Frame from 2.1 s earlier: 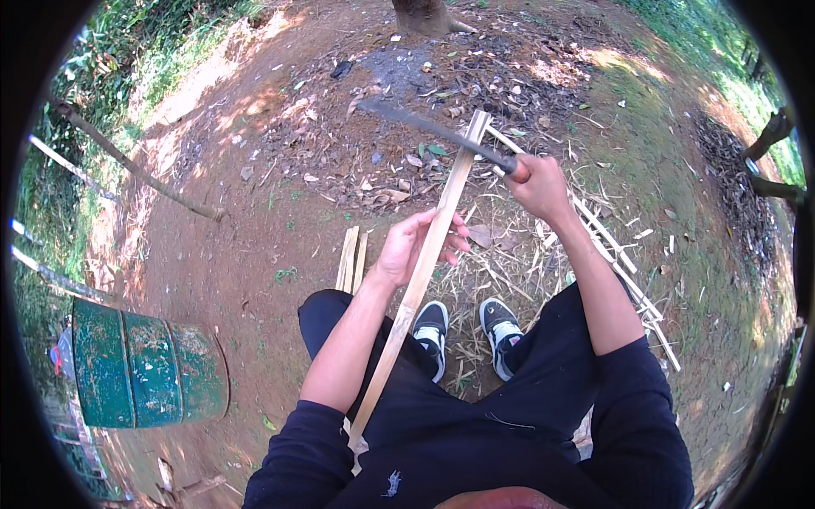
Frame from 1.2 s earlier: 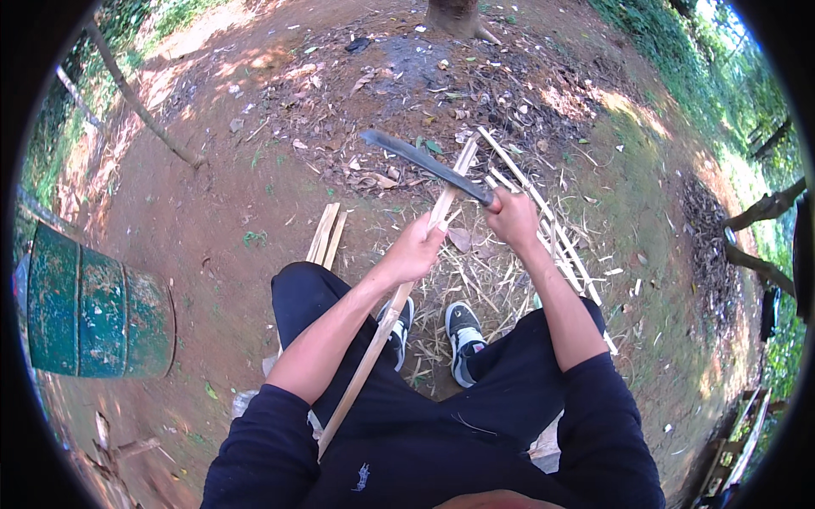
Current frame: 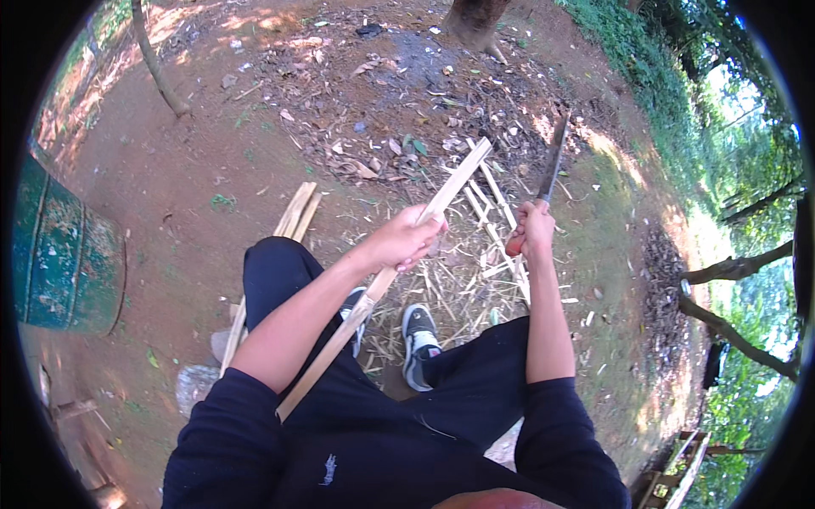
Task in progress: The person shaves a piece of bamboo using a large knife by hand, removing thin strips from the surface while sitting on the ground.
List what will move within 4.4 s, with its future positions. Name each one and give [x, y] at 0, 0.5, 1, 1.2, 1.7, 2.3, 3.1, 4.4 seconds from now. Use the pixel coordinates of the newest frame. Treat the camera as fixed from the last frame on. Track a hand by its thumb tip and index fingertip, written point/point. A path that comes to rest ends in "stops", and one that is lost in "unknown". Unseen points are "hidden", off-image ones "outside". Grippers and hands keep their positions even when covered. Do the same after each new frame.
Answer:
long bamboo strip: [391, 271] [392, 284] [388, 282] [393, 291] [400, 282] [399, 282] [387, 268] [423, 297]
large knife with wooden handle: [550, 176] [425, 184] [427, 171] [473, 156] [537, 175] [442, 172] [570, 190] [529, 153]
left hand: [441, 218]/[444, 232] [442, 228]/[440, 239] [433, 224]/[430, 231] [443, 231]/[440, 237] [443, 230]/[445, 241] [447, 220]/[447, 240] [436, 201]/[441, 222] [457, 239]/[450, 253]
right hand: [523, 205]/[526, 212] [488, 215]/[494, 218] [478, 214]/[485, 218] [500, 205]/[504, 210] [524, 204]/[527, 212] [498, 214]/[503, 216] [550, 211]/[548, 217] [499, 190]/[506, 203]

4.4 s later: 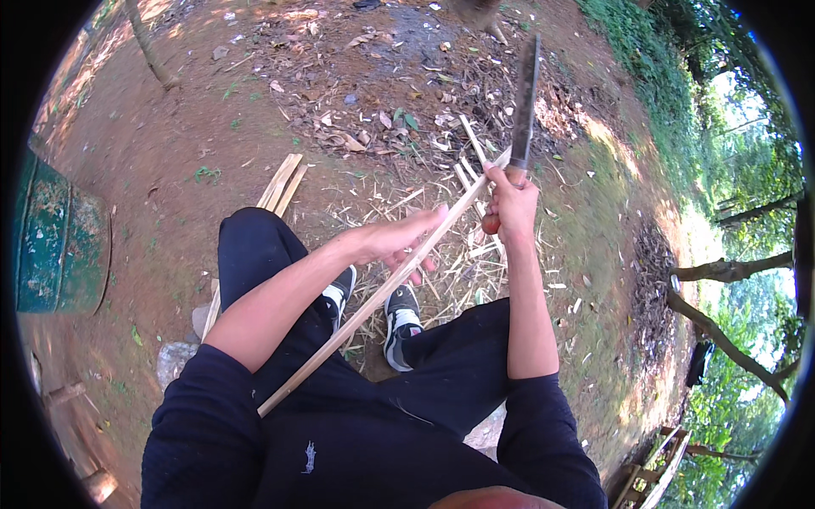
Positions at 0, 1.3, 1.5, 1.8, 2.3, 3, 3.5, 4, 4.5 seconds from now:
long bamboo strip: [402, 274] [388, 230] [386, 227] [392, 230] [393, 241] [382, 236] [384, 235] [396, 235] [398, 219]
large knife with wooden handle: [522, 130] [412, 161] [422, 155] [395, 184] [438, 151] [420, 156] [437, 151] [481, 137] [556, 188]
left hand: [440, 215]/[434, 230] [428, 213]/[413, 226] [426, 205]/[408, 217] [428, 214]/[411, 227] [430, 219]/[417, 229] [422, 212]/[409, 223] [423, 220]/[409, 229] [429, 228]/[414, 236] [429, 212]/[423, 208]
right hand: [488, 166]/[495, 180] [463, 200]/[469, 200] [470, 193]/[479, 199] [469, 198]/[471, 202] [489, 189]/[492, 194] [481, 196]/[484, 198] [495, 191]/[500, 196] [513, 191]/[515, 195] [534, 194]/[537, 197]

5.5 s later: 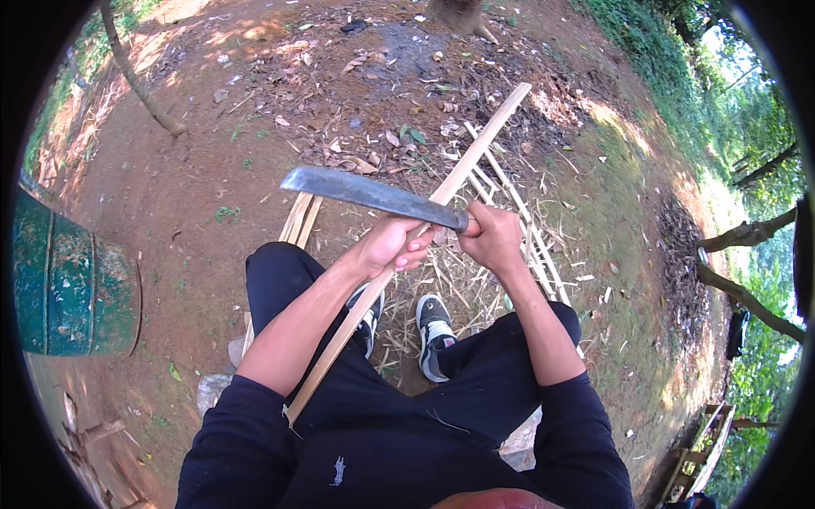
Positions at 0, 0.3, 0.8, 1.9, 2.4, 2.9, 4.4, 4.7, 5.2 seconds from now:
long bamboo strip: [410, 237] [409, 244] [404, 244] [410, 256] [419, 257] [414, 254] [320, 123] [342, 133] [437, 172]
large knife with wooden handle: [387, 199] [391, 222] [401, 198] [516, 131] [544, 127] [563, 163] [544, 146] [491, 146] [568, 168]
left hand: [426, 206]/[439, 236] [426, 203]/[419, 242] [425, 198]/[433, 226] [436, 210]/[440, 237] [438, 219]/[440, 245] [437, 225]/[436, 253] [342, 117]/[351, 115] [372, 130]/[383, 124] [442, 176]/[460, 169]
right hand: [465, 224]/[472, 222] [464, 221]/[472, 219] [474, 217]/[479, 215] [540, 183]/[544, 192] [541, 184]/[544, 187] [561, 192]/[559, 196] [518, 174]/[517, 186] [475, 172]/[464, 192] [540, 159]/[538, 171]

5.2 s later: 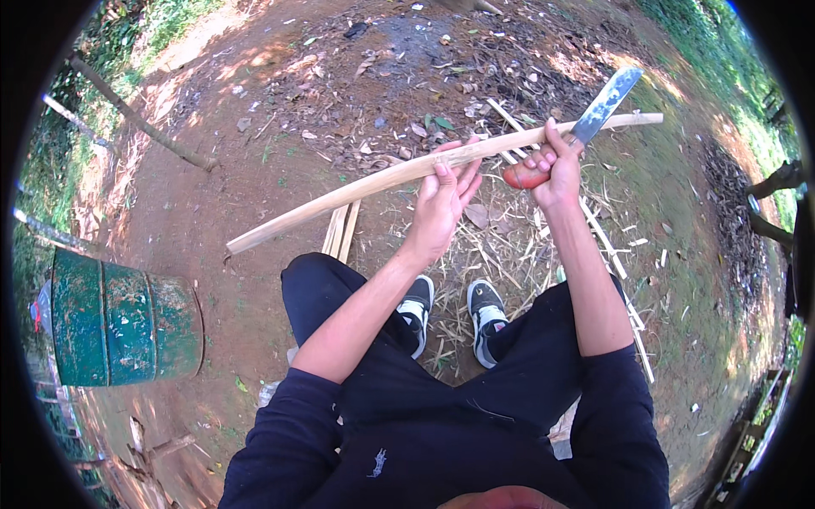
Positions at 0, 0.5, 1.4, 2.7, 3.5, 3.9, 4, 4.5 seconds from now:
long bamboo strip: [448, 158] [507, 162] [473, 168] [469, 170] [471, 175] [478, 182] [474, 173] [446, 166]
large knife with wooden handle: [586, 127] [621, 129] [476, 112] [454, 172] [436, 173] [493, 109] [439, 167] [435, 171]
left hand: [448, 162]/[468, 151] [473, 191]/[449, 197] [473, 187]/[481, 195] [470, 188]/[473, 184] [473, 202]/[476, 208] [472, 208]/[470, 214] [471, 202]/[471, 208] [454, 190]/[451, 191]
right hand: [554, 124]/[556, 136] [587, 123]/[587, 139] [533, 165]/[540, 170] [521, 172]/[525, 168] [514, 177]/[521, 178] [536, 159]/[541, 164] [518, 172]/[525, 174] [516, 171]/[520, 174]

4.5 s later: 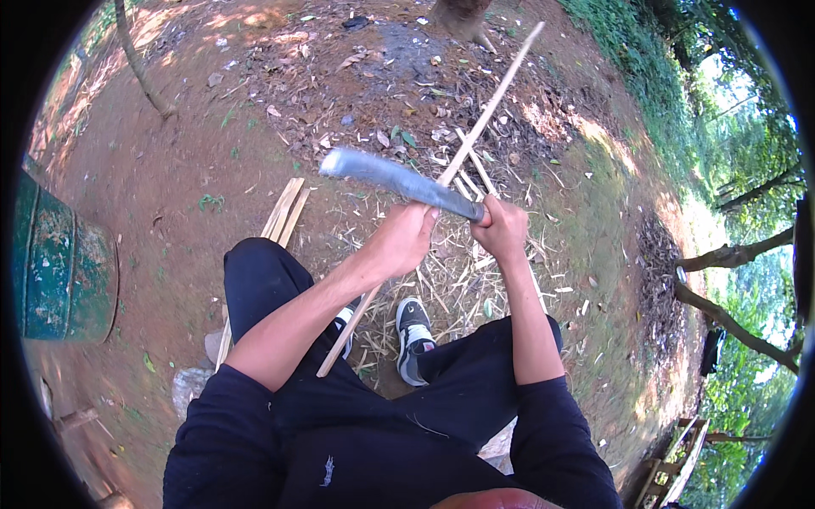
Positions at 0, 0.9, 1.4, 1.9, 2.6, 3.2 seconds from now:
long bamboo strip: [439, 186] [448, 205] [440, 219] [451, 224] [443, 201] [455, 193]
large knife with wooden handle: [413, 186] [479, 150] [461, 151] [521, 157] [451, 167] [434, 184]
left hand: [441, 210]/[435, 211] [439, 219]/[433, 223] [439, 233]/[438, 240] [453, 233]/[446, 246] [434, 198]/[438, 216] [441, 203]/[443, 222]
right hand: [489, 206]/[492, 211] [511, 200]/[513, 203] [507, 200]/[513, 204] [527, 200]/[531, 205] [494, 207]/[502, 210] [499, 205]/[504, 211]

